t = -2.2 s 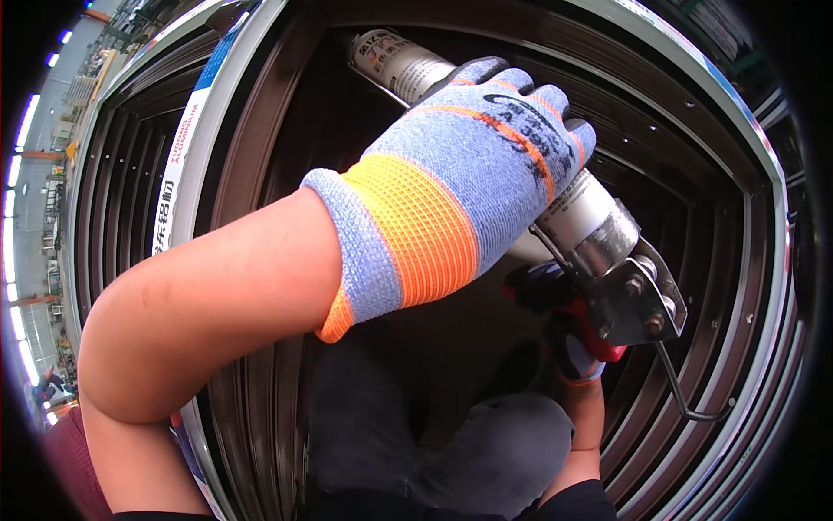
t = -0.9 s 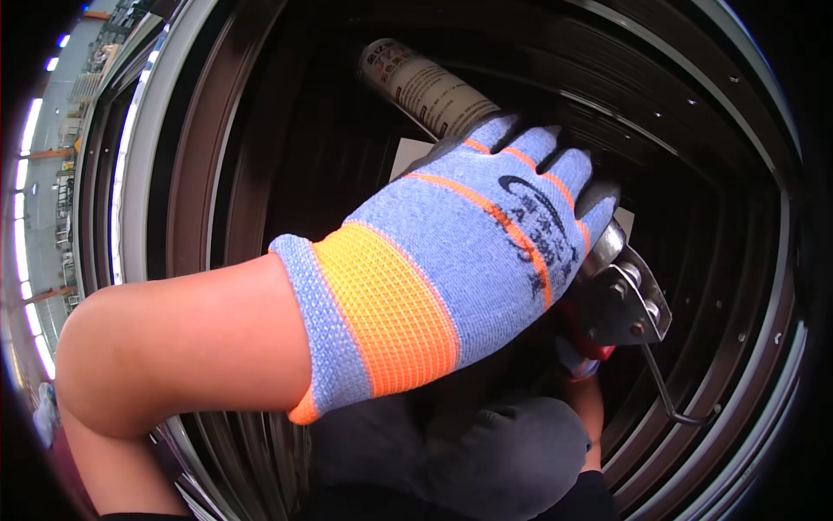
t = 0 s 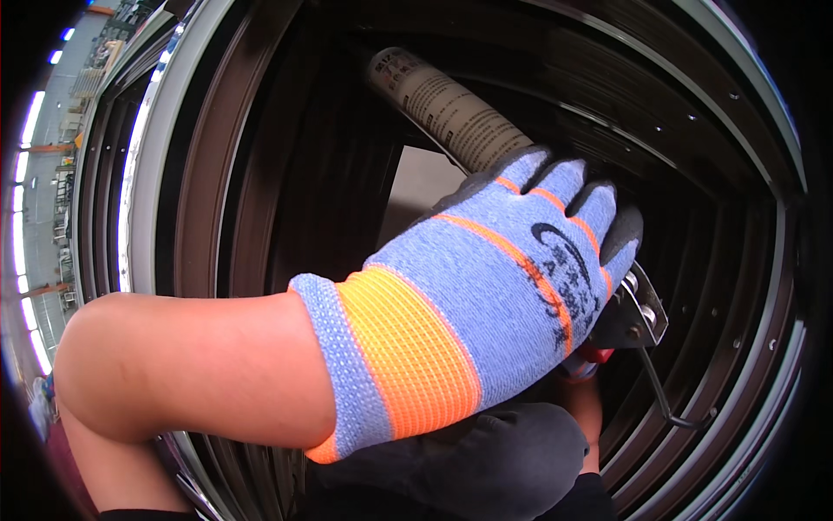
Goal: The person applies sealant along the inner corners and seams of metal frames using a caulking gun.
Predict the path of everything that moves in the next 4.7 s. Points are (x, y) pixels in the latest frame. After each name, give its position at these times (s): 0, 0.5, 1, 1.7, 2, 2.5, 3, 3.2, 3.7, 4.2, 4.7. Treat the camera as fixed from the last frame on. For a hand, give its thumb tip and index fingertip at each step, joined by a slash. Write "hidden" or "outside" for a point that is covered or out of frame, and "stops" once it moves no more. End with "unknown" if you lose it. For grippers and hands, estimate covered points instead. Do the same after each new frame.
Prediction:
caulking gun with white sealant cartridge and red handle: (547, 195) (546, 202) (556, 190) (534, 222) (521, 217) (494, 203) (487, 196) (491, 201) (495, 203) (497, 209) (538, 231)
left hand: (565, 250)/(590, 189) (566, 257)/(591, 192) (572, 267)/(601, 203) (458, 220)/(474, 258) (471, 200)/(462, 160) (457, 192)/(455, 141) (459, 179)/(431, 125) (455, 195)/(450, 140) (466, 192)/(451, 148) (457, 203)/(444, 152) (480, 175)/(508, 178)
right hand: (536, 336)/(544, 292) (572, 321)/(584, 281) (577, 317)/(589, 289) (544, 342)/(571, 296) (520, 326)/(538, 286) (491, 299)/(510, 259) (485, 289)/(495, 263) (490, 299)/(500, 273) (508, 296)/(517, 262) (512, 318)/(524, 273) (546, 326)/(562, 283)

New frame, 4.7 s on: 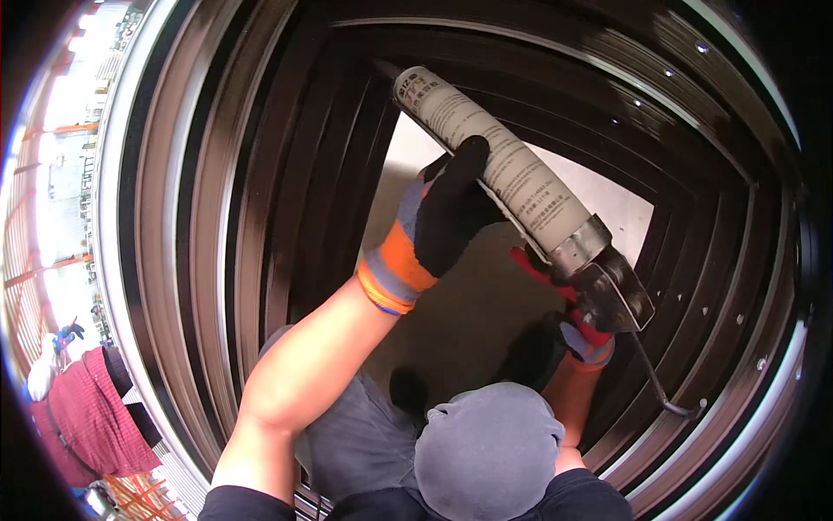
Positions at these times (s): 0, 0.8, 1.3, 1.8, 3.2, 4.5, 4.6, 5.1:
caulking gun with white sealant cartridge and red handle: (547, 215) (490, 174) (493, 176) (488, 175) (495, 186) (488, 187) (488, 184) (525, 207)
left hand: (465, 139)/(506, 146) (445, 173)/(438, 107) (425, 150)/(440, 114) (410, 130)/(438, 114) (434, 135)/(460, 138) (426, 141)/(450, 141) (425, 140)/(451, 138) (459, 161)/(490, 164)
right hand: (552, 331)/(576, 283) (493, 275)/(505, 240) (492, 281)/(504, 246) (496, 281)/(509, 240) (500, 280)/(504, 251) (505, 277)/(510, 254) (502, 279)/(508, 254) (525, 302)/(537, 263)

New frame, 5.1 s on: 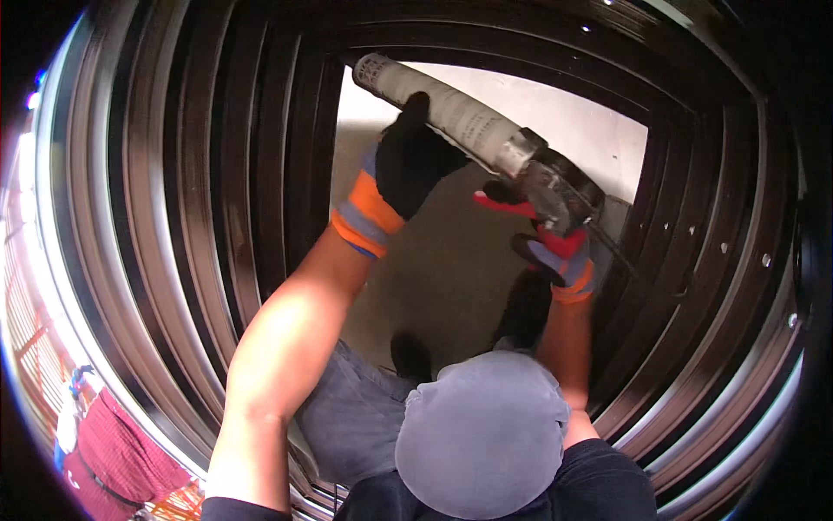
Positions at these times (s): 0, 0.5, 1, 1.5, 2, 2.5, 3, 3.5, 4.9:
caulking gun with white sealant cartridge and red handle: (496, 141) (458, 142) (433, 132) (434, 131) (449, 136) (430, 131) (444, 124) (480, 82) hidden
left hand: (410, 101)/(448, 100) (396, 115)/(418, 112) (370, 102)/(397, 100) (370, 102)/(403, 104) (380, 104)/(427, 112) (364, 105)/(396, 104) (373, 97)/(408, 93) (413, 74)/(443, 83) (237, 437)/(221, 397)
right hand: (514, 248)/(521, 203) (473, 227)/(463, 188) (451, 216)/(448, 194) (454, 218)/(457, 191) (469, 221)/(469, 197) (464, 218)/(463, 195) (479, 221)/(487, 191) (521, 205)/(504, 130) unknown

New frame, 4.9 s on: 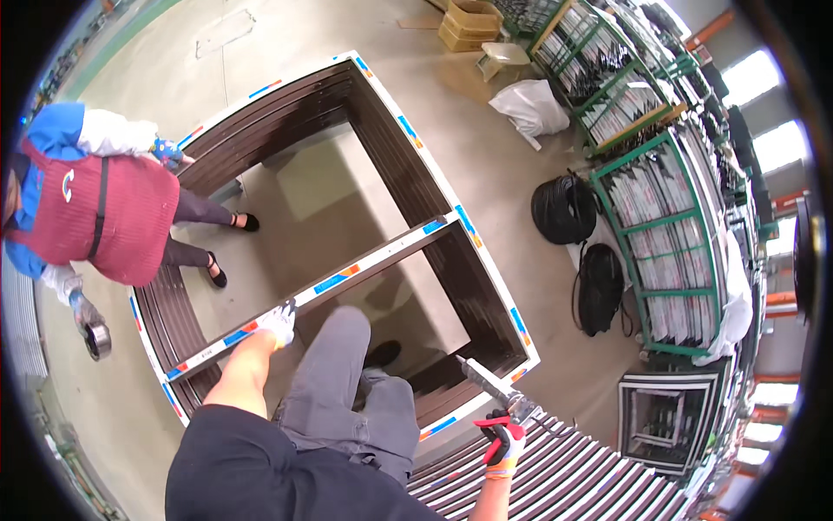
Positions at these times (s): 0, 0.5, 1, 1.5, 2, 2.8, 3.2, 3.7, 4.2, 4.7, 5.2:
caulking gun with white sealant cartridge and red handle: (501, 391) (516, 372) (570, 322) (567, 137) (523, 126) (410, 167) (318, 151) (319, 154) (321, 184) (329, 219) (337, 234)
left hand: (291, 329)/(292, 307) (246, 308)/(246, 305) (229, 287)/(228, 292) (235, 242)/(237, 246) (242, 139)/(247, 142) (351, 82)/(353, 88) (332, 104)/(332, 110) (336, 139)/(331, 152) (337, 163)/(334, 177) (360, 192)/(355, 208) (370, 211)/(370, 222)
right hand: (499, 427)/(504, 413) (511, 404)/(519, 391) (557, 369)/(560, 353) (578, 157)/(571, 157) (505, 134)/(494, 135) (361, 137)/(379, 162) (281, 121)/(287, 137) (276, 130)/(286, 149) (281, 160)/(292, 176) (286, 204)/(298, 219) (296, 232)/(310, 252)

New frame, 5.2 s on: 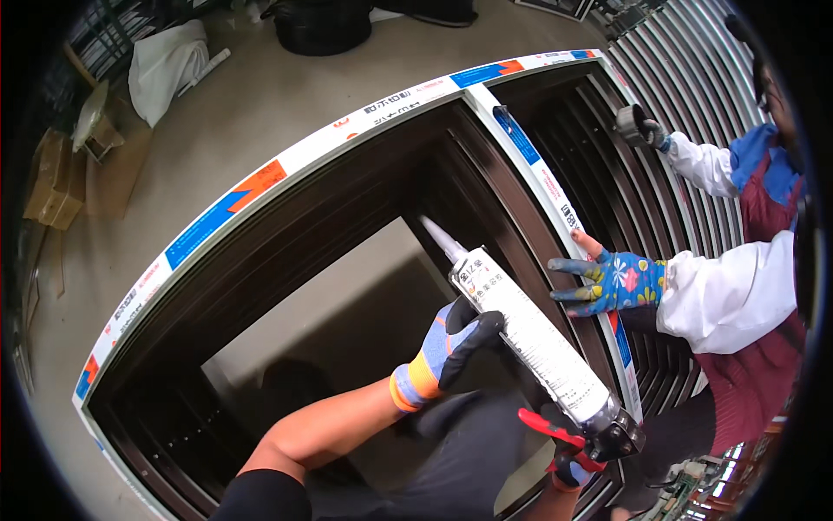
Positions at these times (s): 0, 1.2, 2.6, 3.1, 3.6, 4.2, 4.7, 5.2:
caulking gun with white sealant cartridge and red handle: (566, 378) (519, 301) (521, 289) (535, 304) (540, 343) (491, 302) (476, 295) (480, 301)
left hand: (499, 320)/(505, 312) (488, 234)/(506, 223) (480, 217)/(520, 193) (494, 233)/(528, 206) (487, 267)/(506, 244) (469, 225)/(487, 235) (457, 218)/(479, 229) (456, 222)/(475, 229)
right hand: (559, 451)/(591, 411) (495, 386)/(513, 361) (510, 375)/(522, 352) (510, 396)/(517, 364) (517, 413)/(539, 384) (477, 374)/(481, 359) (458, 372)/(463, 352) (466, 374)/(469, 359)

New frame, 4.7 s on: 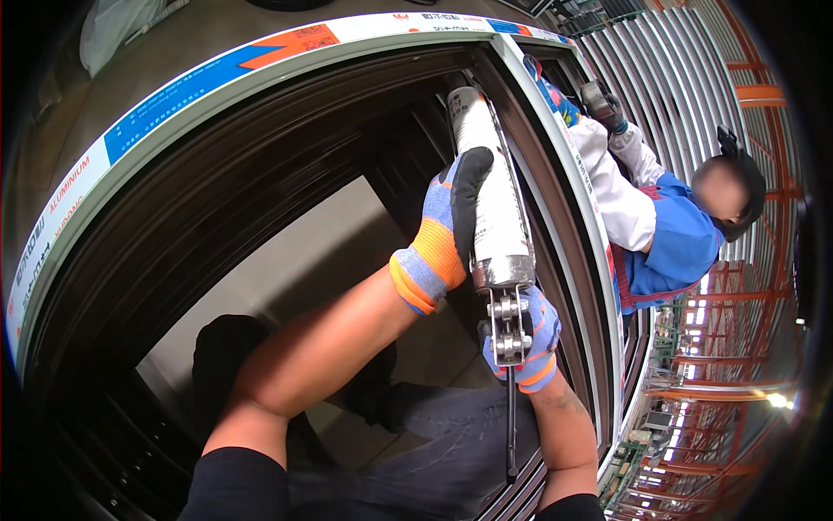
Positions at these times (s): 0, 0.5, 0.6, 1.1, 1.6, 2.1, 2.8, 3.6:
caulking gun with white sealant cartridge and red handle: (501, 238) (508, 244) (507, 240) (521, 250) (529, 262) (492, 250) (478, 244) (492, 252)
left hand: (482, 154)/(496, 171) (482, 158)/(493, 170) (481, 157)/(492, 169) (494, 164)/(502, 179) (503, 178)/(514, 191) (460, 173)/(475, 187) (454, 165)/(475, 179) (461, 179)/(472, 189)
right hand: (479, 331)/(489, 305) (490, 332)/(498, 312) (492, 331)/(494, 310) (504, 337)/(514, 320) (506, 356)/(516, 326) (481, 338)/(488, 309) (465, 335)/(475, 297) (484, 336)/(486, 315)

